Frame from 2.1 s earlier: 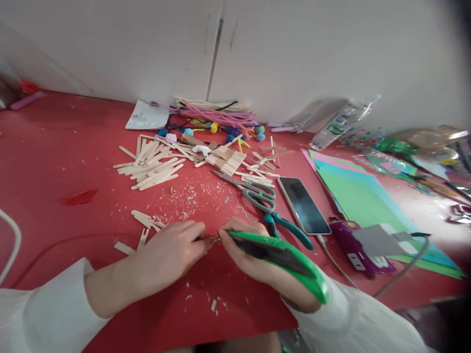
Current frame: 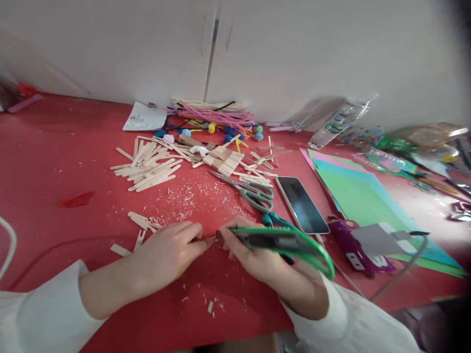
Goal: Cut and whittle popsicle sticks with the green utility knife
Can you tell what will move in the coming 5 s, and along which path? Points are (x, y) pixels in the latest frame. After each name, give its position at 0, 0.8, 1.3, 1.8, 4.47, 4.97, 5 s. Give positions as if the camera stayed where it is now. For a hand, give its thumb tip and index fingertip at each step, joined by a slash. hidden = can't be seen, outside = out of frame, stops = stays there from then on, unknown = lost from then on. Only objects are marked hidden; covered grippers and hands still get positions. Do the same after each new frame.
green utility knife: (278, 241) (275, 227) (276, 233) (274, 236) (272, 250) (272, 268) (272, 270)
wooden popsicle stick: (208, 240) (212, 239) (215, 239) (217, 245) stops
left hand: (202, 245)/(203, 250) (208, 270)/(211, 245) (209, 297)/(219, 245) (210, 306)/(221, 243) (208, 305)/(218, 249) stops
right hand: (224, 226)/(230, 238) (224, 223)/(227, 233) (224, 222)/(225, 232) (221, 225)/(222, 238) (218, 228)/(219, 242) unknown

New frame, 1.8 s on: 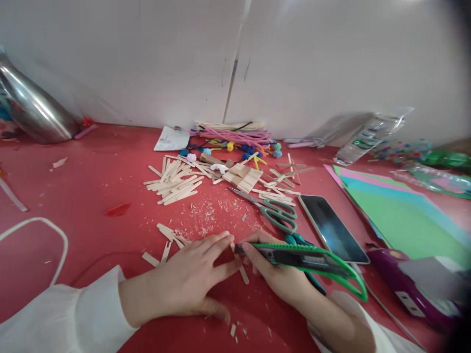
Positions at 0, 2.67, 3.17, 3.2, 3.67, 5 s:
green utility knife: (302, 259) (299, 274) (300, 294) (300, 296) (310, 276) (305, 281)

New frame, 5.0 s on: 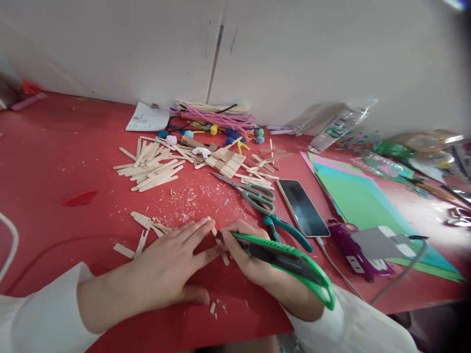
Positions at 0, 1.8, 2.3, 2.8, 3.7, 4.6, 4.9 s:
green utility knife: (280, 258) (282, 264) (286, 259) (281, 245) (273, 219) (299, 271) (288, 260)
right hand: (223, 231)/(222, 245) (229, 240)/(221, 246) (228, 232)/(227, 243) unknown

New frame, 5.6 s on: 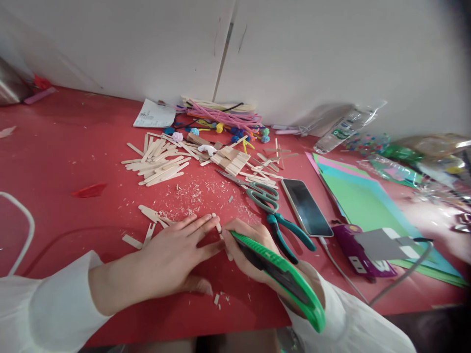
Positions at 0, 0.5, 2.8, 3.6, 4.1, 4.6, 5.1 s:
green utility knife: (274, 269) (293, 251) (283, 264) (289, 239) (269, 283) (279, 276) (289, 246)
right hand: (228, 233)/(226, 245) (232, 226)/(233, 241) (229, 231)/(229, 246) (232, 224)/(232, 239) (224, 245)/(231, 257) (231, 236)/(229, 249) (231, 223)/(232, 236)

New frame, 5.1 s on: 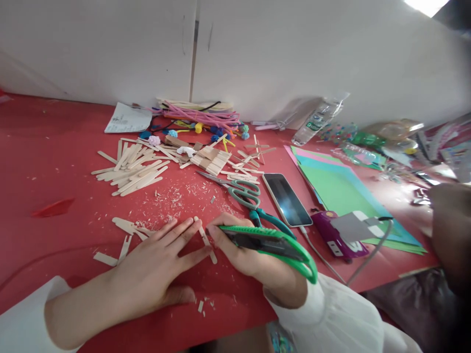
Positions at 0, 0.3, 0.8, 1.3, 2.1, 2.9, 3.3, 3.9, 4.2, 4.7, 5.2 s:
green utility knife: (267, 243) (264, 226) (261, 235) (264, 247) (269, 242) (263, 239) (259, 279) (260, 231) (263, 238) (270, 244) (267, 241)
right hand: (211, 226)/(213, 240) (214, 222)/(219, 237) (209, 228)/(216, 250) (210, 231)/(212, 246) (210, 229)/(213, 245) (210, 230)/(213, 246) (208, 242)/(204, 254) (211, 227)/(212, 239) (210, 231)/(213, 247) stops

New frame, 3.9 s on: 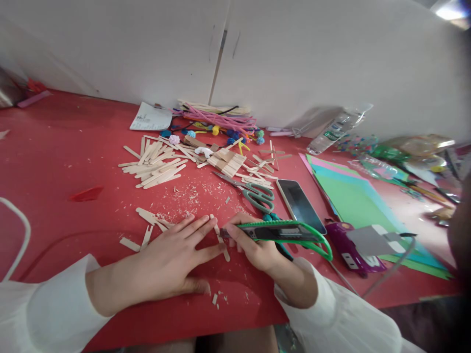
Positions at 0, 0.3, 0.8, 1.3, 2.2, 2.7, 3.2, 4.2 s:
green utility knife: (277, 232) (279, 239) (287, 245) (283, 242) (283, 250) (281, 280) (285, 249) (282, 248)
right hand: (227, 224)/(228, 235) (227, 227)/(228, 243) (229, 227)/(227, 241) (226, 228)/(228, 243) (226, 229)/(228, 246) (228, 239)/(222, 247) (229, 231)/(229, 243) (228, 229)/(227, 243)

